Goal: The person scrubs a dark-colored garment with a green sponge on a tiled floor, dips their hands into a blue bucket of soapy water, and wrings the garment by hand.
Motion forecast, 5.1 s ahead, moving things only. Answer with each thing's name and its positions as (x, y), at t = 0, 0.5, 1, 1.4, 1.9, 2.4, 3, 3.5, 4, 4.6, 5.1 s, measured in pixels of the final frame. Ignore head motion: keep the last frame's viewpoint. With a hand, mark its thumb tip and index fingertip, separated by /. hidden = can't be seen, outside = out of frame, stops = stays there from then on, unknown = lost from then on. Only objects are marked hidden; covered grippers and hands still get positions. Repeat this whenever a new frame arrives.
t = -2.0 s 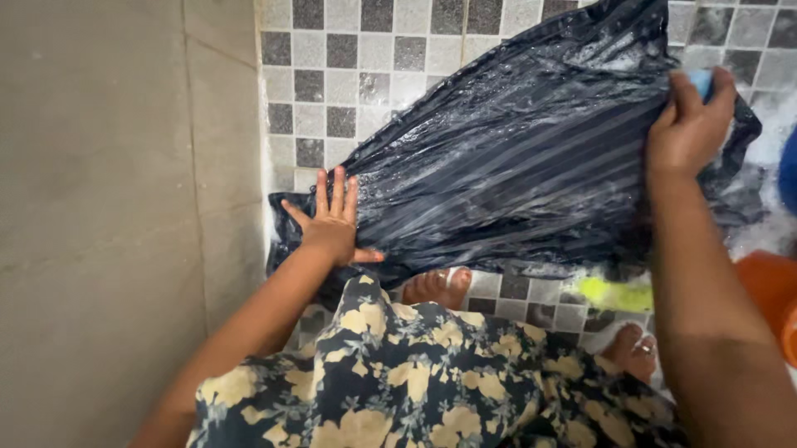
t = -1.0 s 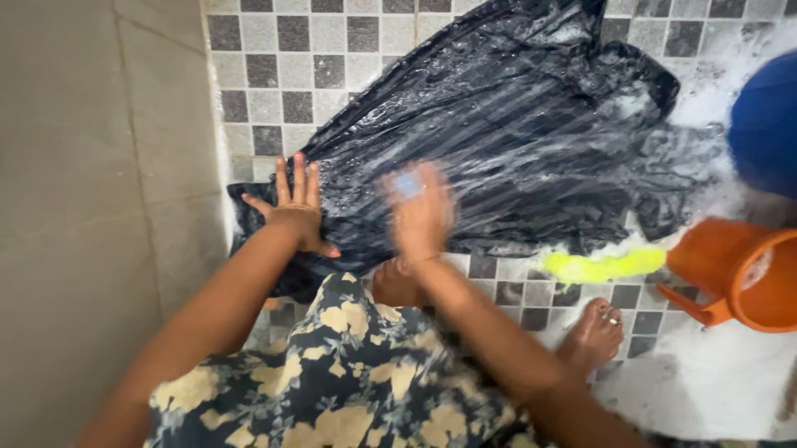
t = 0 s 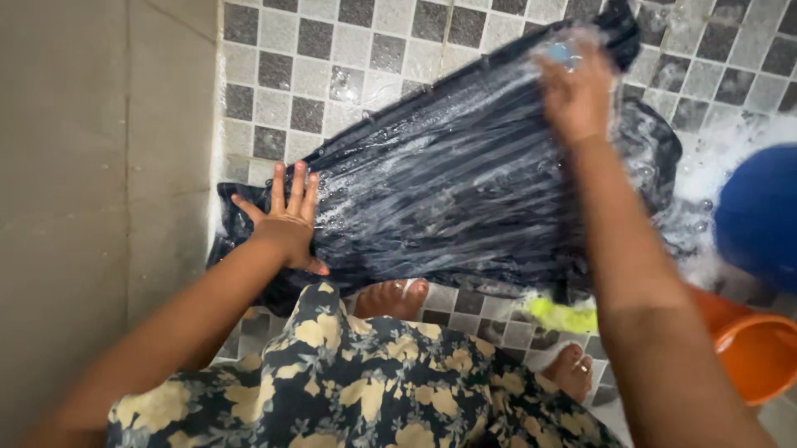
dark navy striped garment: (467, 180) (483, 171) (486, 170) (467, 174) (480, 172) (485, 168) (483, 164) (495, 176) (535, 236) hidden outside
blue soap bar: (560, 55) (327, 152) (388, 52) outside (405, 118) (396, 179) (620, 182) (556, 206) (512, 363) stops
left hand: (328, 275)/(313, 174) (328, 273)/(312, 177) (329, 271)/(313, 174) (329, 275)/(313, 178) (332, 271)/(318, 172) (338, 266)/(324, 163) (329, 240)/(248, 197) (294, 246)/(271, 237) (302, 136)/(288, 133) unknown
right hand: (538, 83)/(520, 65) (357, 168)/(325, 159) (345, 126)/(319, 102) (518, 5)/outside (413, 150)/(401, 122) (396, 199)/(409, 175) (584, 191)/(600, 172) (549, 232)/(552, 200) (525, 304)/(545, 269) unknown

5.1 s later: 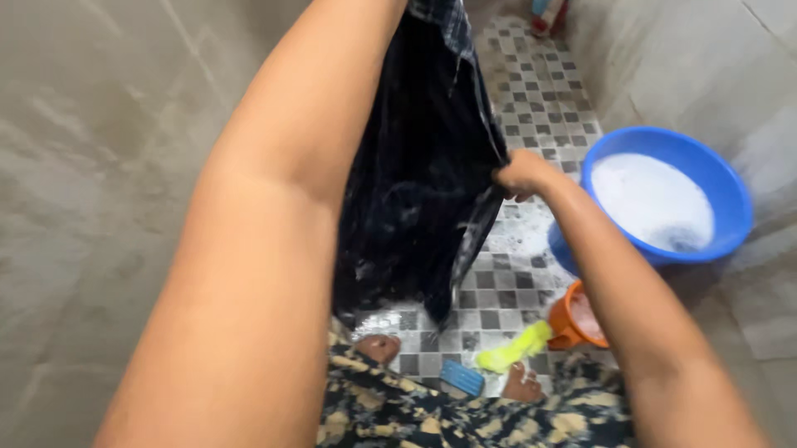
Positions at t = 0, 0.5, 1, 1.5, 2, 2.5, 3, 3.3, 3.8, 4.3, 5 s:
dark navy striped garment: (417, 174) (526, 117) (423, 221) (438, 231) (432, 221) (434, 224) (418, 227) (424, 230) (416, 243) (407, 252) (408, 256)
neon yellow-green scrub brush: (514, 348) (514, 348) (514, 348) (514, 348) (514, 348) (514, 348) (514, 348) (523, 380) (352, 277) (479, 245) (439, 246)
right hand: (499, 177)/(499, 180) (650, 95)/(650, 73) (631, 218)/(619, 216) (720, 259)/(713, 256) (534, 168)/(518, 160) (664, 242)/(652, 247) (490, 217)/(481, 221) (506, 372)/(530, 364) (349, 294)/(354, 280) (472, 255)/(479, 252) (427, 260)/(429, 252)

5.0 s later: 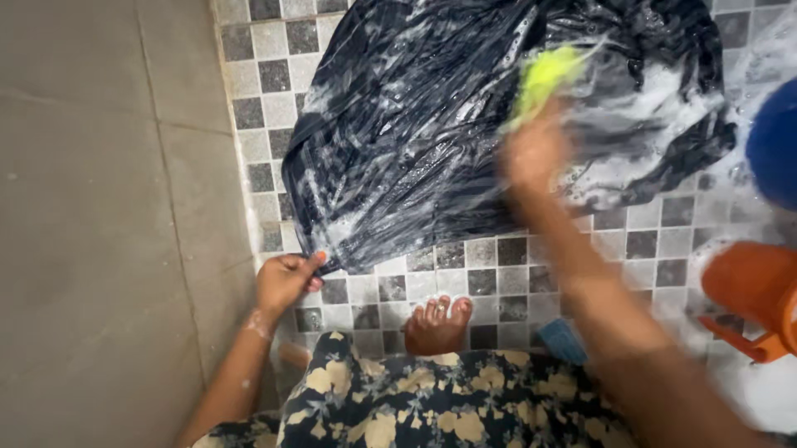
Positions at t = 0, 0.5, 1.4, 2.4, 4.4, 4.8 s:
dark navy striped garment: (479, 118) (488, 124) (491, 128) (462, 136) (476, 150) (478, 158)
neon yellow-green scrub brush: (543, 87) (724, 123) (315, 246) (551, 20) (614, 129) (352, 265)
left hand: (321, 255)/(316, 276) (311, 261)/(301, 283) (293, 270)/(291, 288) (281, 280)/(279, 299) (296, 278)/(289, 298) (292, 278)/(286, 298)
right hand: (514, 117)/(520, 99) (635, 164)/(670, 132) (319, 242)/(317, 233) (547, 23)/(538, 19) (604, 151)/(603, 148) (345, 274)/(350, 272)

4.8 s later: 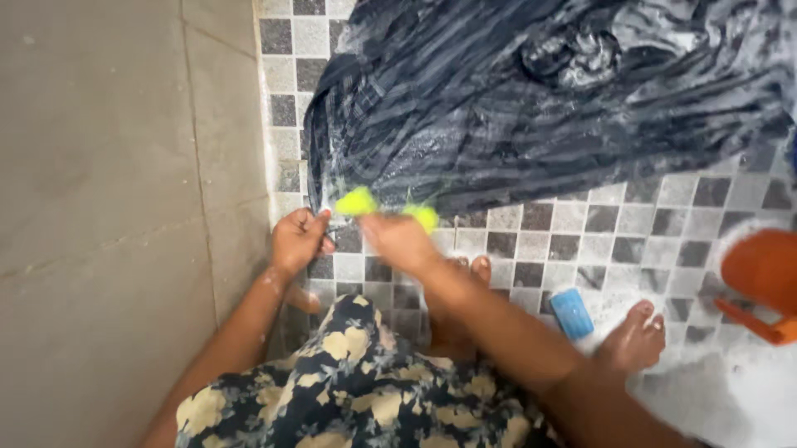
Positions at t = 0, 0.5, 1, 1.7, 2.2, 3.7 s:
dark navy striped garment: (536, 100) (508, 90) (491, 82) (504, 62) (501, 72) (566, 64)
neon yellow-green scrub brush: (384, 209) (461, 126) outside outside outside (573, 101)
left hand: (325, 213)/(319, 232) (325, 215)/(311, 223) (315, 221)/(303, 233) (305, 222)/(296, 230) (311, 223)/(304, 231) (411, 218)/(400, 216)
right hand: (379, 215)/(384, 213) (432, 154)/(440, 139) outside (352, 9)/outside outside (542, 111)/(547, 106)

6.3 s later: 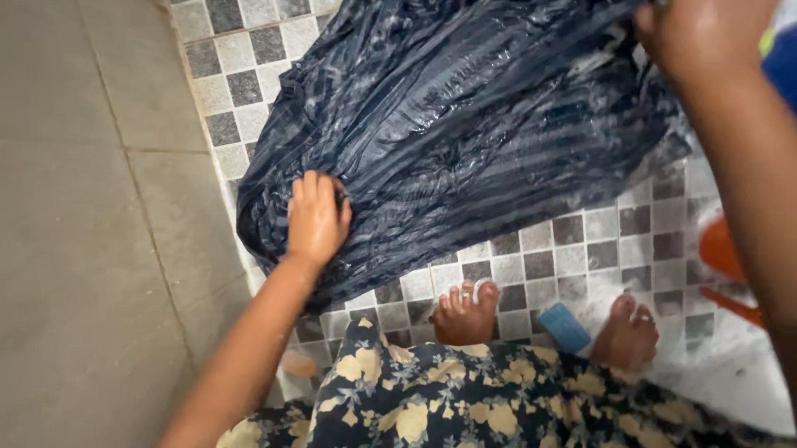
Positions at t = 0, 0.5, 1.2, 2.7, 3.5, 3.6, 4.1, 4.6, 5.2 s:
dark navy striped garment: (455, 131) (439, 141) (450, 130) (462, 148) (465, 142) (464, 130) (452, 140) (457, 139) (450, 142)
neon yellow-green scrub brush: hidden (674, 94) (591, 10) (688, 90) (578, 115) (406, 206) (588, 57) (680, 43) (632, 22)
left hand: (347, 208)/(344, 193) (380, 239)/(385, 230) (379, 263)/(368, 252) (391, 262)/(373, 263) (383, 268)/(365, 267) (379, 267)/(366, 266) (373, 275)/(360, 275) (363, 286)/(357, 285) (353, 291)/(358, 288)

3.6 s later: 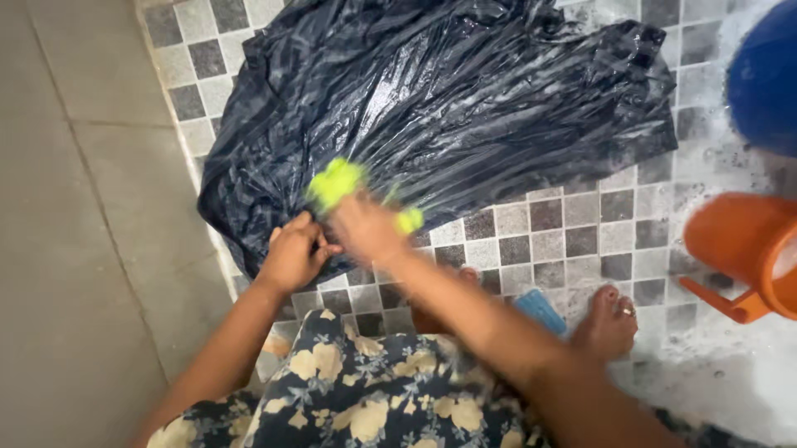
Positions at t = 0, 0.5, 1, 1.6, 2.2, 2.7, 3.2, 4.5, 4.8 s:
dark navy striped garment: (417, 118) (404, 129) (410, 127) (403, 131) (411, 136) (385, 124) (407, 130) (404, 148) (411, 147)
neon yellow-green scrub brush: (359, 195) (535, 44) (627, 30) (577, 7) (446, 86) (359, 138) (607, 26) (447, 106) (469, 97)
left hand: (332, 257)/(319, 257) (325, 266)/(311, 265) (314, 276)/(308, 275) (305, 281)/(310, 279) (312, 285)/(314, 281) (296, 284)/(294, 277) (314, 230)/(320, 195) (273, 242)/(244, 215) (277, 243)/(250, 217)
right hand: (349, 207)/(355, 201) (469, 80)/(476, 69) (584, 6)/(582, 7) (556, 48)/(567, 33) (521, 12)/(529, 9) (367, 168)/(370, 157) (544, 18)/outside (434, 139)/(436, 136) (431, 123)/(446, 112)

